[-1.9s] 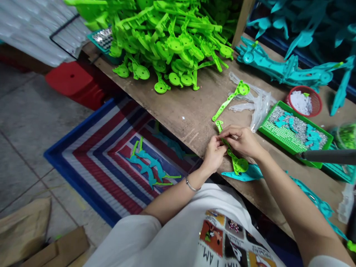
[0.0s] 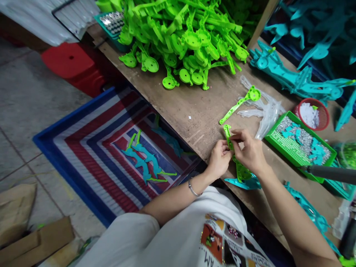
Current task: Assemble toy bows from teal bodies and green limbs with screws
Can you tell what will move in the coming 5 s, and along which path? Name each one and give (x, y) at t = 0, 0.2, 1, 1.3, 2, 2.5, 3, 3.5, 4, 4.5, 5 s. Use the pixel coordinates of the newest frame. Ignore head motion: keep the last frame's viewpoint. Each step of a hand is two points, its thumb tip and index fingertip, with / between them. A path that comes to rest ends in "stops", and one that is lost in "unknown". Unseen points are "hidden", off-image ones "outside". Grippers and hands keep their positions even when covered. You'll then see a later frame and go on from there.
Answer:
green bow limb inner half: (233, 151) (233, 151) (227, 139) (233, 153) (235, 163) (235, 162) (236, 163) (234, 159) stops
left hand: (234, 152)/(231, 144) (233, 152)/(230, 145) (233, 151)/(229, 145) (235, 150)/(229, 145) (230, 161)/(237, 156) (229, 161)/(239, 161) (230, 162)/(237, 163) (228, 166)/(235, 167) (225, 168)/(234, 169) (225, 168)/(235, 170) (226, 169)/(238, 170)
right hand: (235, 142)/(232, 134) (234, 143)/(231, 136) (232, 150)/(225, 146) (247, 145)/(243, 141) (248, 164)/(242, 160) (239, 170)/(236, 169) (246, 178)/(240, 174) (248, 174)/(244, 174) (245, 175)/(243, 175) (248, 172)/(245, 172) (249, 181)/(243, 176)

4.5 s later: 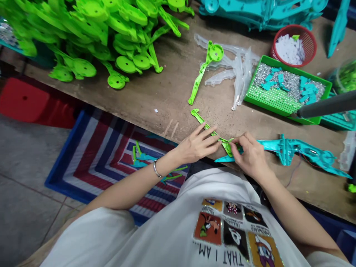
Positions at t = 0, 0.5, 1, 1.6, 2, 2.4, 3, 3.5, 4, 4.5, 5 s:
teal bow body: (285, 149) (285, 149) (285, 149) (285, 149) (285, 149) (285, 149) (285, 149) (288, 145) (294, 147) (294, 147) (290, 150)
left hand: (211, 148)/(221, 147) (212, 149)/(225, 145) (214, 149)/(234, 144) (221, 151)/(233, 144) (243, 165)/(244, 147) (241, 160)/(247, 145) stops
right hand: (233, 143)/(232, 145) (238, 152)/(230, 149) (247, 145)/(244, 146) (252, 147)/(245, 147) (257, 149)/(245, 149) (257, 144)/(250, 144) (258, 146)/(251, 146) (264, 146)/(254, 147) (272, 145)/(266, 145) (270, 146)/(264, 146) (259, 151)/(256, 148)

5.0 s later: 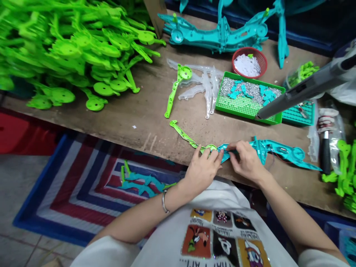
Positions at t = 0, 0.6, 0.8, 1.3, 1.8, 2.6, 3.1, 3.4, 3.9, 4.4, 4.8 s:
green bow limb inner half: (192, 143) (187, 143) (187, 143) (187, 143) (187, 143) (194, 143) (192, 140) (192, 140) (192, 141) (180, 138) (183, 131)
green bow limb cover half: (175, 87) (175, 87) (175, 87) (175, 87) (175, 87) (175, 87) (175, 87) (175, 87) (175, 86) (178, 100) (185, 107)
translucent curved plastic insert: hidden (206, 97) (204, 94) (163, 154) (170, 145) (182, 143) (181, 144) (181, 145) (176, 143) stops
left hand: (220, 166)/(223, 151) (215, 138)/(213, 132) (212, 115)/(207, 103) (147, 157)/(147, 148) (173, 138)/(168, 133) (183, 137)/(174, 127) (186, 137)/(175, 119) (184, 134)/(174, 119) (167, 112)/(164, 108) (158, 115)/(155, 116) (167, 121)/(165, 122)
right hand: (233, 154)/(230, 152) (232, 149)/(228, 149) (235, 148)/(232, 146) (200, 158)/(189, 134) (208, 158)/(205, 141) (213, 151)/(207, 140) (205, 159)/(200, 150) (206, 159)/(199, 150) (207, 160)/(201, 149) (193, 138)/(183, 134) (189, 133)/(186, 133)

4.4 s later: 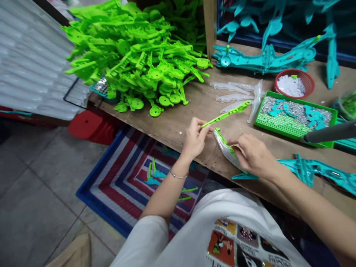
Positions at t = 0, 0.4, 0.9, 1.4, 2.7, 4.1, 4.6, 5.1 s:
green bow limb inner half: (229, 148) (223, 141) (225, 143) (239, 156) hidden hidden hidden hidden
green bow limb cover half: (227, 114) (228, 120) (226, 120) (234, 131) (223, 140) (235, 157) (239, 152) (241, 152)
translucent curved plastic insert: (226, 152) (226, 152) (226, 152) (226, 152) (226, 152) (229, 158) (235, 156) (234, 152)
left hand: (209, 126)/(205, 126) (211, 130)/(209, 131) (210, 128)/(207, 130) (229, 125)/(221, 127) (216, 126)/(216, 122) (220, 129)/(218, 131) (240, 150)/(236, 148) (244, 152)/(239, 152)
right hand: (240, 150)/(233, 146) (229, 143)/(225, 143) (232, 142)/(225, 139) (245, 141)/(239, 137) (228, 149)/(225, 141) (219, 142)/(220, 137) (219, 138)/(224, 136) (257, 169)/(251, 164)

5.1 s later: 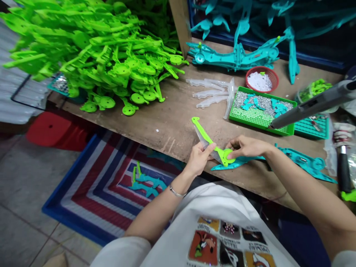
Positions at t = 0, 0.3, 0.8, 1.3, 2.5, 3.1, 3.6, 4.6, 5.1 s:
green bow limb cover half: (212, 144) (211, 143) (212, 141) (216, 135) (218, 133) stops
translucent curved plastic insert: (205, 145) (205, 144) (206, 144) (211, 137) (213, 132) (212, 133) stops
gray electric screwdriver: (316, 105) (316, 105) (316, 105) (316, 105) (285, 80) (272, 93) (256, 109) (272, 71) (228, 96)
left hand: (216, 144)/(215, 145) (215, 144)/(213, 145) (228, 157)/(223, 150) (221, 133)/(215, 134) (223, 130)/(215, 129) (222, 130)/(214, 129) (221, 129)/(215, 130) (225, 133)/(215, 130) (225, 134)/(214, 129)
right hand: (230, 159)/(226, 156) (227, 158)/(225, 155) (227, 154)/(224, 152) (266, 136)/(291, 129) (259, 93)/(264, 91) unknown

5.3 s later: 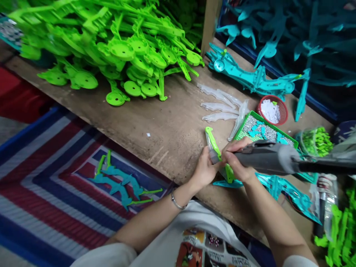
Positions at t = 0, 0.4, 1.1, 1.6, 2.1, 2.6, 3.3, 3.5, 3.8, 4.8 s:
green bow limb cover half: (219, 154) (220, 157) (219, 156) (221, 157) (220, 157) (221, 158) (223, 157) (222, 156) (215, 152) (160, 139)
teal bow body: (273, 185) (273, 185) (273, 185) (273, 185) (273, 185) (273, 185) (273, 185) (276, 184) (273, 185) (225, 170)
translucent curved plastic insert: (214, 156) (214, 157) (214, 160) (215, 160) (214, 161) (216, 162) (218, 162) (217, 158) (211, 156) (154, 144)
gray electric screwdriver: (261, 158) (324, 147) (286, 139) (278, 124) (237, 112) (345, 147) (345, 171) (351, 160) (342, 166) (292, 139)
left hand: (228, 162)/(217, 151) (230, 164)/(216, 148) (214, 137)/(207, 128) (216, 132)/(210, 129) (215, 131)/(210, 130) (213, 136)/(209, 128) (237, 212)/(248, 206) (248, 202)/(257, 184) (243, 183)/(253, 170) (196, 173)/(203, 157)
right hand: (224, 156)/(230, 151) (280, 135)/(288, 129) (258, 131)/(262, 130) (240, 116)/(240, 117) (205, 114)/(210, 114) (290, 138)/(295, 131) (320, 153)/(326, 151) (312, 148)/(320, 144) (312, 164)/(316, 154) (291, 245)/(285, 241)

